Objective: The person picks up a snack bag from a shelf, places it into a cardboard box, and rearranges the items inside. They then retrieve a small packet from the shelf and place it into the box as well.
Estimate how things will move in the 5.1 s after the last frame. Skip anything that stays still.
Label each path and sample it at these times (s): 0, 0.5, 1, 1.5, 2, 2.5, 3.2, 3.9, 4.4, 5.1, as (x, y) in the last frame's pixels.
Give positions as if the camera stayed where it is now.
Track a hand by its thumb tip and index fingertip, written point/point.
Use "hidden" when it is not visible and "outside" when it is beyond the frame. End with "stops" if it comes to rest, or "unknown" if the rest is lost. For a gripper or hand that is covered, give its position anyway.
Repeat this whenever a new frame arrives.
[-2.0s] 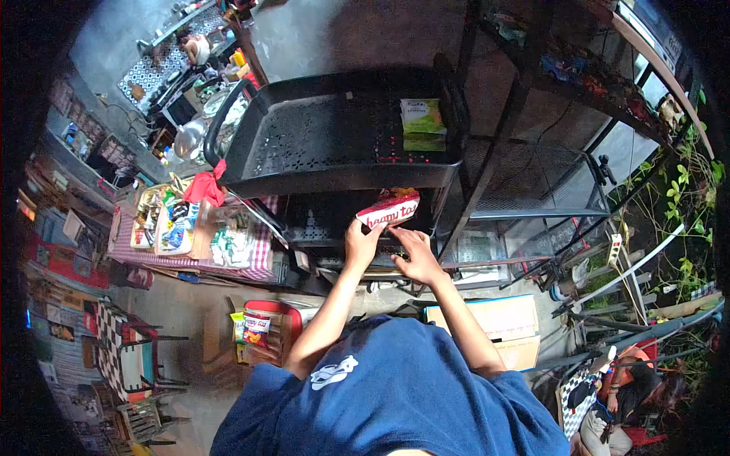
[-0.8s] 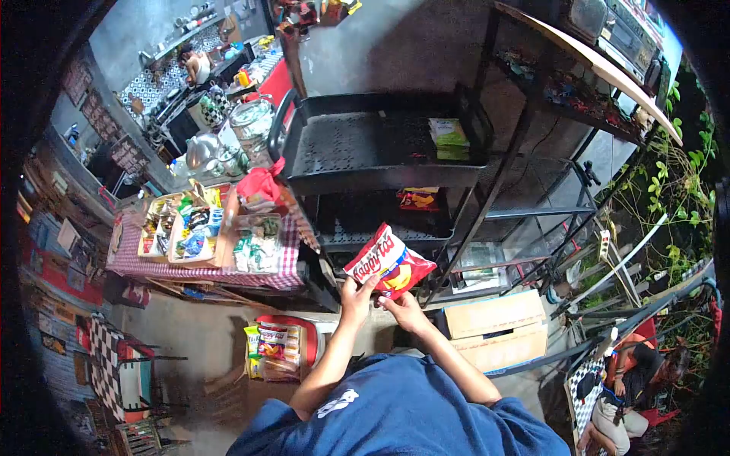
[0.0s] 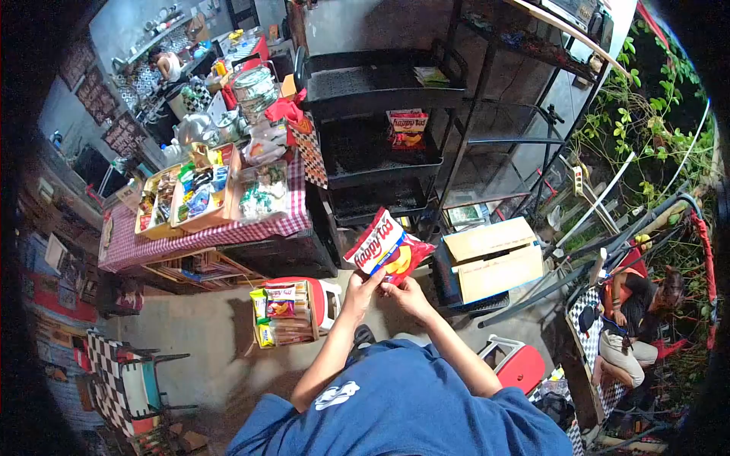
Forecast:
red Happy Tos chip bag: (388, 250) (403, 295) (379, 322) (299, 345) (275, 350) (275, 336) (286, 332) stops
left hand: (383, 271)/(383, 263) (407, 325)/(406, 319) (381, 352)/(377, 336) (292, 366)/(295, 355) (259, 353)/(262, 341) (268, 337)/(269, 333) (279, 333)/(272, 329) (278, 328)/(272, 322) (280, 330)/(271, 321) (278, 327)/(265, 309)
right hand: (383, 284)/(381, 285) (402, 328)/(398, 328) (402, 350)/(398, 342) (323, 359)/(322, 349) (288, 360)/(293, 351) (286, 331)/(289, 327) (297, 330)/(302, 324) (283, 319)/(287, 315) (291, 313)/(297, 312) (278, 320)/(295, 310)

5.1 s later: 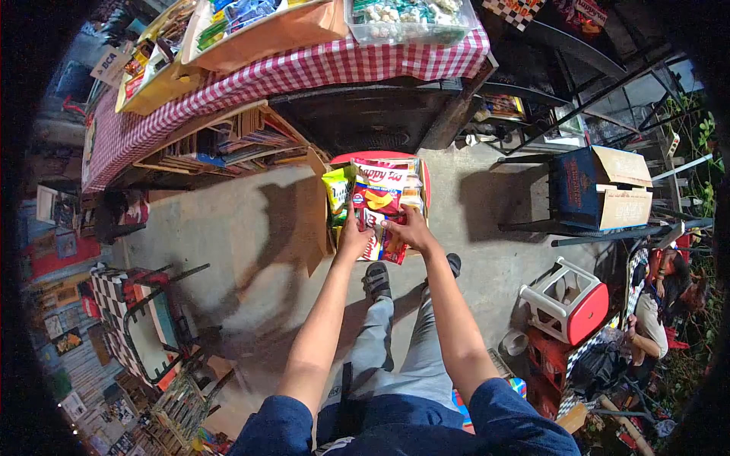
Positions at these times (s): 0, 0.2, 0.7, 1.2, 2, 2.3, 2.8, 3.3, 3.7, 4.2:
red Happy Tos chip bag: (382, 238) (382, 240) (382, 239) (384, 242) (426, 189) (414, 187) (404, 186) (396, 187) (386, 190) (395, 177)
red Happy Tos chip bag: (379, 189) (379, 189) (378, 188) (373, 189) (374, 189) (362, 187) (357, 185) (354, 187) stops
left hand: (372, 232)/(348, 202) (373, 232)/(349, 202) (373, 232)/(350, 203) (373, 227)/(351, 198) (368, 208)/(342, 189) (361, 205)/(341, 194) (377, 206)/(371, 172) (367, 206)/(362, 175) (365, 208)/(359, 178) (360, 210)/(364, 179)
right hand: (384, 224)/(402, 205) (385, 224)/(398, 206) (383, 225)/(402, 205) (376, 228)/(399, 204) (445, 187)/(443, 185) (433, 190)/(434, 191) (413, 199)/(427, 161) (403, 201)/(411, 164) (392, 202)/(396, 167) (403, 188)/(404, 165)

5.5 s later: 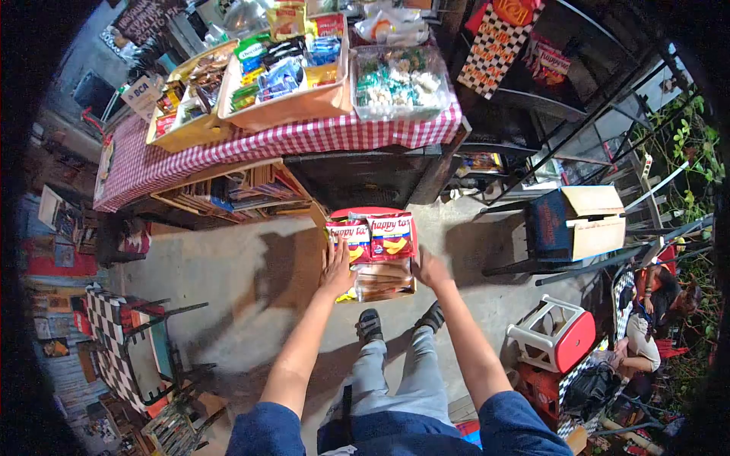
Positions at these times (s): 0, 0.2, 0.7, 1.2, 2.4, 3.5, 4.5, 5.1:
left hand: (358, 271)/(344, 240) (363, 312)/(352, 290) (377, 354)/(378, 355) (356, 347)/(353, 350) (456, 316)/(443, 319) (564, 107)/(561, 107) (557, 96)/(553, 97) (557, 95)/(552, 96)
right hand: (413, 265)/(422, 242) (424, 321)/(434, 305) (438, 377)/(440, 363) (448, 350)/(448, 343) (508, 349)/(507, 349) (589, 120)/(591, 103) (547, 82)/(547, 80) (563, 86)/(557, 87)

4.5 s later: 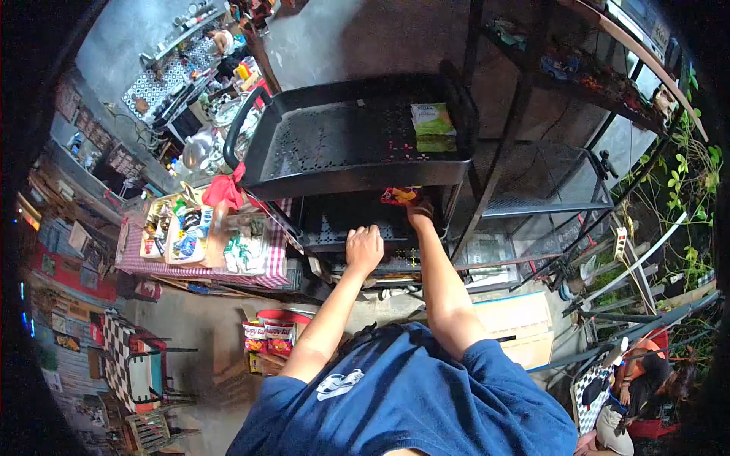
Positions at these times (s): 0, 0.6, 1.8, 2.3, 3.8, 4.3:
red Happy Tos chip bag: (399, 196) (386, 209) (406, 215) (354, 258) (314, 422) (314, 449)
left hand: (378, 234)/(375, 235) (378, 233)/(375, 234) (360, 204)/(379, 209) (336, 269)/(330, 254) (298, 408)/(306, 400) (293, 431)/(295, 426)
right hand: (407, 201)/(416, 195) (404, 211)/(407, 210) (423, 228)/(422, 229) (390, 277)/(392, 268) (360, 406)/(357, 398) (346, 434)/(346, 427)

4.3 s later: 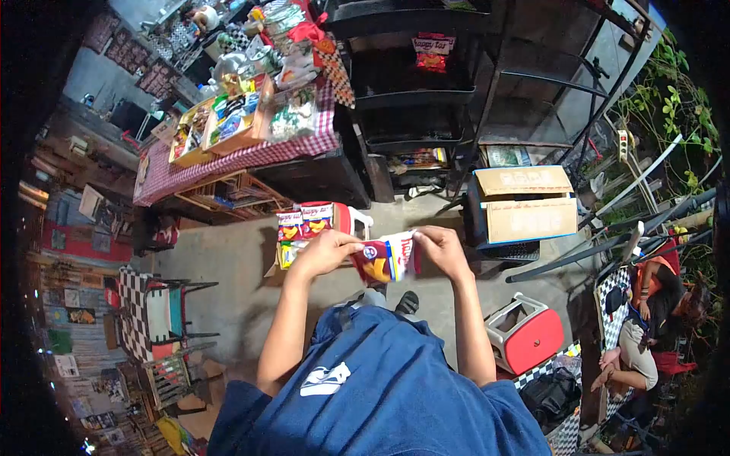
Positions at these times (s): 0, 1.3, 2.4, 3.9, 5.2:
red Happy Tos chip bag: (386, 258) (241, 263) (281, 280) (288, 249) (288, 248)
left hand: (358, 244)/(358, 245) (239, 273)/(244, 252) (271, 280)/(272, 273) (282, 261)/(281, 260) (256, 299)/(256, 299)
right hand: (419, 236)/(417, 232) (248, 257)/(249, 253) (299, 285)/(299, 285) (294, 248)/(300, 237) (286, 316)/(296, 306)

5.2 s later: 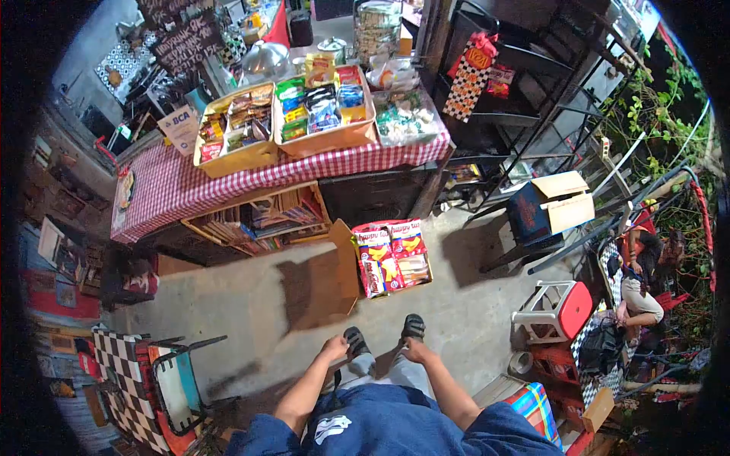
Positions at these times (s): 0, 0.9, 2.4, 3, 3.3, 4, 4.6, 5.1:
red Happy Tos chip bag: (498, 81) (498, 81) (498, 81) (498, 81) (498, 81) (498, 81) (500, 89) (501, 97)
left hand: (349, 343)/(345, 343) (336, 344)/(334, 346) (458, 274)/(452, 279) (454, 239)/(454, 243) (461, 214)/(463, 213) (507, 102)/(503, 102) (505, 107)/(501, 112) (505, 106)/(502, 113)
right hand: (400, 349)/(403, 336) (437, 344)/(434, 342) (509, 305)/(506, 304) (505, 256)/(504, 245) (519, 196)/(517, 188) (519, 108)/(517, 110) (486, 103)/(485, 99) (500, 100)/(496, 101)

